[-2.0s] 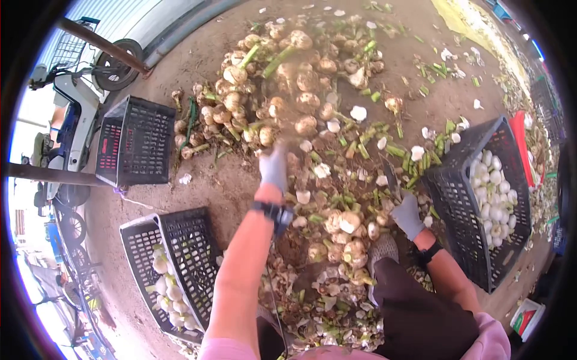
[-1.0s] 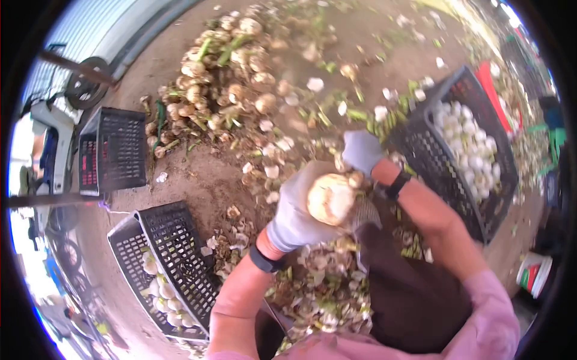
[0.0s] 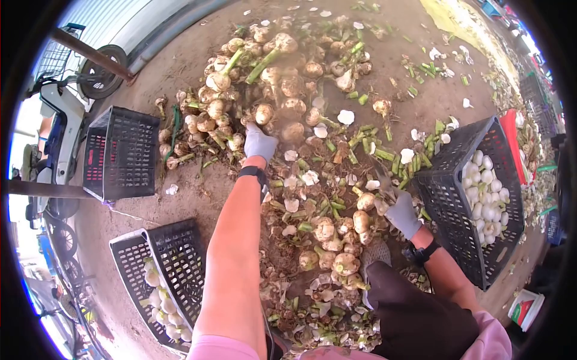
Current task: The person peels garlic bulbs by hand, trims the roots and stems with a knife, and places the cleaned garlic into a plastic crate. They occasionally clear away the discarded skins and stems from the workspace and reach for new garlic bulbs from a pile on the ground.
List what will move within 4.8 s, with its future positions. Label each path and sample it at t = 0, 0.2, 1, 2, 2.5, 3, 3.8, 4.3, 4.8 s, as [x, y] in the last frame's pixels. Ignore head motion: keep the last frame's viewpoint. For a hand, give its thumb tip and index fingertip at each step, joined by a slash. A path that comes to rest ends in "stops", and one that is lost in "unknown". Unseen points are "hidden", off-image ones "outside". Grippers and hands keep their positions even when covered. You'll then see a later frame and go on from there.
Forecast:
knife: [382, 178] [380, 180] [310, 253] [363, 198] [340, 223] [375, 206] [348, 236] [387, 207] [385, 190]
garlic bulb with ragged stem: hidden hidden [321, 222] [301, 232] [340, 246] [334, 231] [346, 227] hidden hidden
round dirty garlic bulb: [293, 133] [293, 133] [293, 133] [293, 133] [293, 133] [293, 133] [293, 133] [293, 133] [296, 154]
left hand: [272, 140]/[259, 130] [280, 164]/[268, 144] [337, 233]/[328, 208] [301, 225]/[308, 214] [319, 234]/[354, 240] [337, 248]/[329, 211] [352, 242]/[339, 219] [324, 226]/[320, 200] [299, 167]/[292, 141]
right hand: [374, 202]/[377, 190] [373, 201]/[375, 189] [343, 244]/[344, 232] [368, 231]/[368, 222] [361, 233]/[365, 226] [369, 230]/[372, 224] [371, 234]/[377, 227] [389, 226]/[389, 210] [381, 210]/[382, 197]

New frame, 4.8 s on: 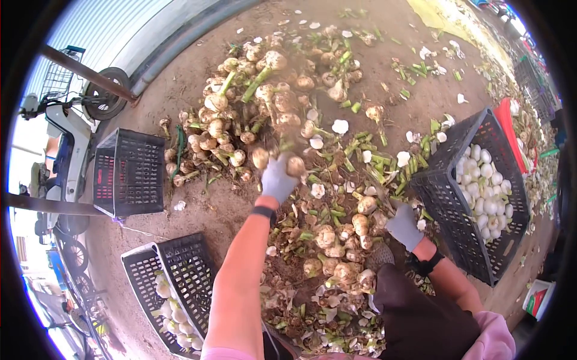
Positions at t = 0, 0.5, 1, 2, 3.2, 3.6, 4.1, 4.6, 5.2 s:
knife: [381, 194] [334, 226] [362, 190] [372, 179] [376, 210] [388, 177] [361, 198] [347, 202] [374, 208]
round dirty garlic bulb: [294, 166] [309, 207] [334, 245] [344, 249] [344, 249] [344, 249] [344, 249] [344, 249] hidden
garlic bulb with long green stem: [261, 158] [261, 158] [261, 158] [270, 158] [305, 213] [366, 267] hidden hidden hidden
pale garlic bulb with green stem: [237, 157] [237, 157] [237, 157] [237, 157] [237, 157] [237, 157] [285, 191] [332, 226] [350, 258]
left hand: [298, 178]/[289, 154] [324, 229]/[307, 192] [354, 271]/[340, 230] [279, 161]/[263, 161] [324, 236]/[308, 202] [263, 182]/[264, 155] [293, 206]/[281, 178] [345, 232]/[332, 204] [357, 271]/[353, 232]
right hand: [379, 214]/[380, 201] [357, 227]/[361, 219] [372, 208]/[380, 201] [370, 204]/[371, 193] [367, 218]/[369, 209] [383, 202]/[383, 193] [358, 207]/[364, 202] [359, 208]/[363, 203] [373, 225]/[372, 209]

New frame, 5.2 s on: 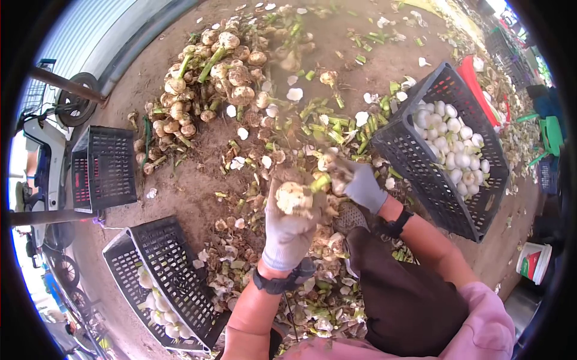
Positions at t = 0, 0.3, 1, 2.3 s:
knife: [332, 164] [382, 185] hidden [478, 274]
left hand: [308, 217]/[297, 175] [304, 233]/[292, 199] [340, 271]/[328, 246] [492, 357]/[511, 342]
right hand: [333, 181]/[330, 165] [398, 200]/[399, 191] [411, 251]/[413, 248] [460, 290]/[462, 284]

